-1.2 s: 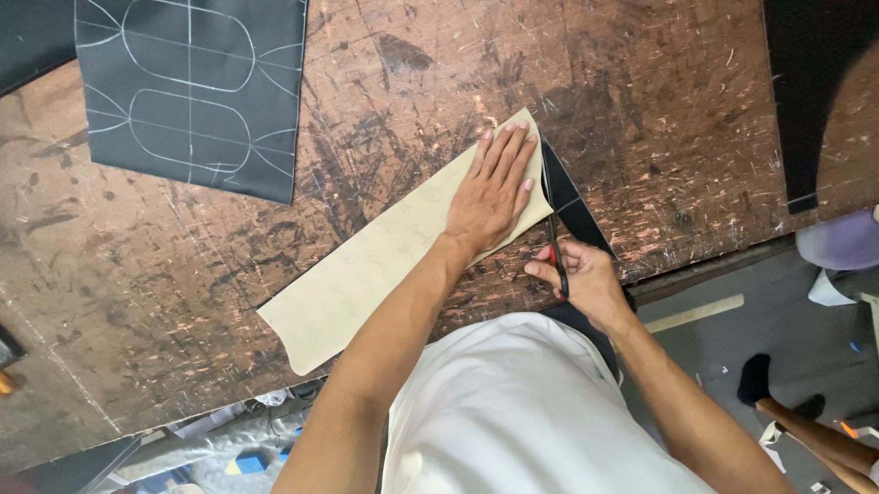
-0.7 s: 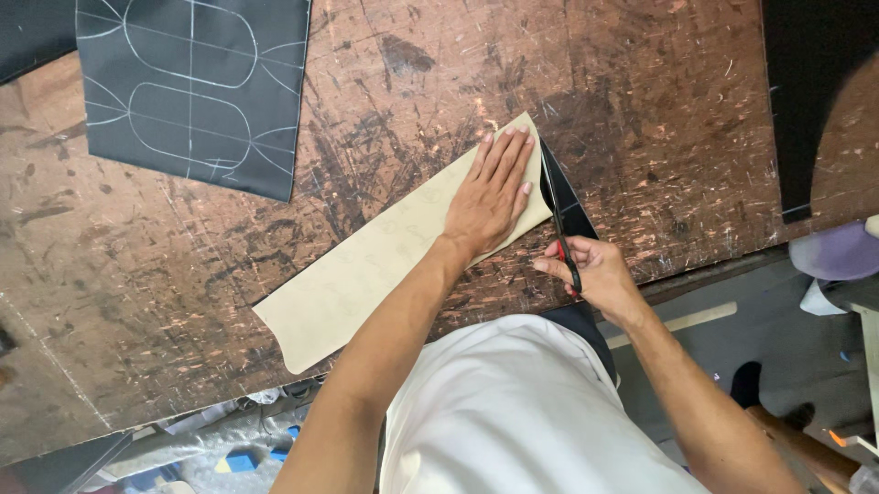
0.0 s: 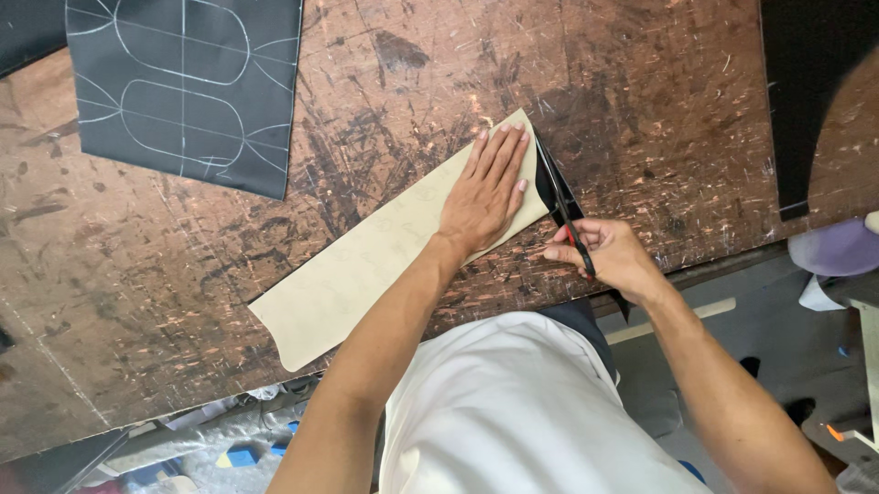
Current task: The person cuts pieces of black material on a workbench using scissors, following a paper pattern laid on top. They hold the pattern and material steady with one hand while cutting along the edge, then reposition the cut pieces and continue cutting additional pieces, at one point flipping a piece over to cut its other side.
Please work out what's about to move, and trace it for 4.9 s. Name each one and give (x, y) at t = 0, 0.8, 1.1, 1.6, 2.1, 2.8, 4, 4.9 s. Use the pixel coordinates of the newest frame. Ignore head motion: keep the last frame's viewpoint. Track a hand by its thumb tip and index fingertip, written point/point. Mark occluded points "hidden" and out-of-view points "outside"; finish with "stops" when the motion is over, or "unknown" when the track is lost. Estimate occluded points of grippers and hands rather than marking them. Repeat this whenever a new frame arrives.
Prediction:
red-handled scissors: (567, 220) (573, 212) (608, 195) (670, 185) (672, 157) stops
beige-backed black panel with chalk markings: (386, 251) (386, 251) (386, 251) (386, 251) (386, 251) (396, 264) (208, 144) (433, 233)
black panel with chalk ovals: (185, 80) (185, 80) (185, 80) (185, 80) (183, 48) (214, 150) (214, 150) (426, 213)
black offcut strip: (559, 200) (559, 200) (560, 208) (608, 341) (579, 289) stops
left hand: (526, 183)/(523, 134) (524, 184)/(524, 134) (528, 192)/(544, 149) (599, 332)/(609, 307) (308, 227)/(281, 191) (298, 349)/(262, 340) (115, 255)/(117, 260) (320, 337)/(320, 338)
right hand: (549, 253)/(554, 248) (559, 247)/(564, 239) (582, 230)/(589, 228) (635, 226)/(650, 218) (663, 208)/(709, 158) (533, 195)/(543, 150) (412, 73)/(402, 35) (583, 208)/(597, 199)

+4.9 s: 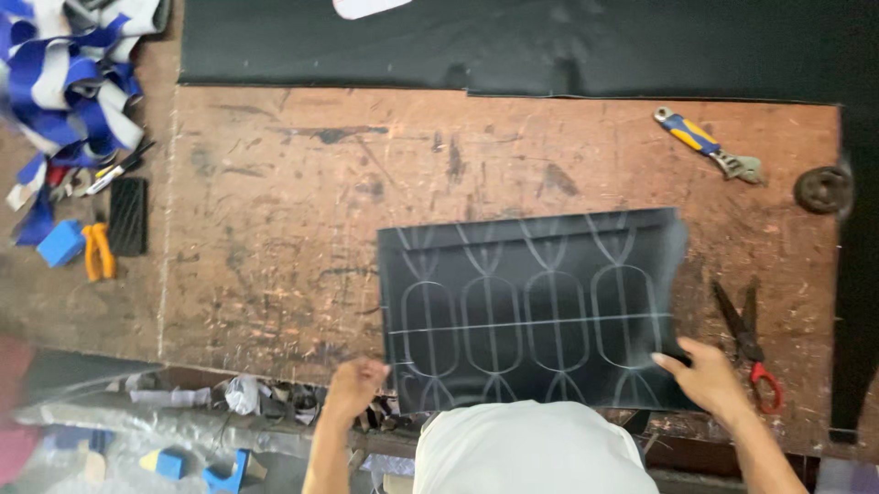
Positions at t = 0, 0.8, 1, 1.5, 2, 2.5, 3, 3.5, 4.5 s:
beige-backed black panel with chalk markings: (529, 322) (534, 326) (530, 325) (531, 315) (532, 317) (598, 336) (788, 480) outside outside
black panel with chalk ovals: (526, 305) (531, 306) (531, 304) (528, 310) (531, 316) (590, 339) (783, 478) outside outside
left hand: (387, 368)/(382, 369) (404, 322)/(392, 324) (405, 316)/(392, 316) (402, 314)/(388, 315) (435, 322)/(415, 305) (621, 396)/(619, 339) (627, 384)/(636, 381) (669, 397)/(674, 393) (662, 405)/(667, 393)
right hand: (656, 357)/(668, 356) (665, 327)/(673, 312) (654, 329)/(670, 306) (661, 307)/(675, 312) (636, 303)/(661, 291) (610, 348)/(619, 330) (775, 493)/(747, 486) outside outside

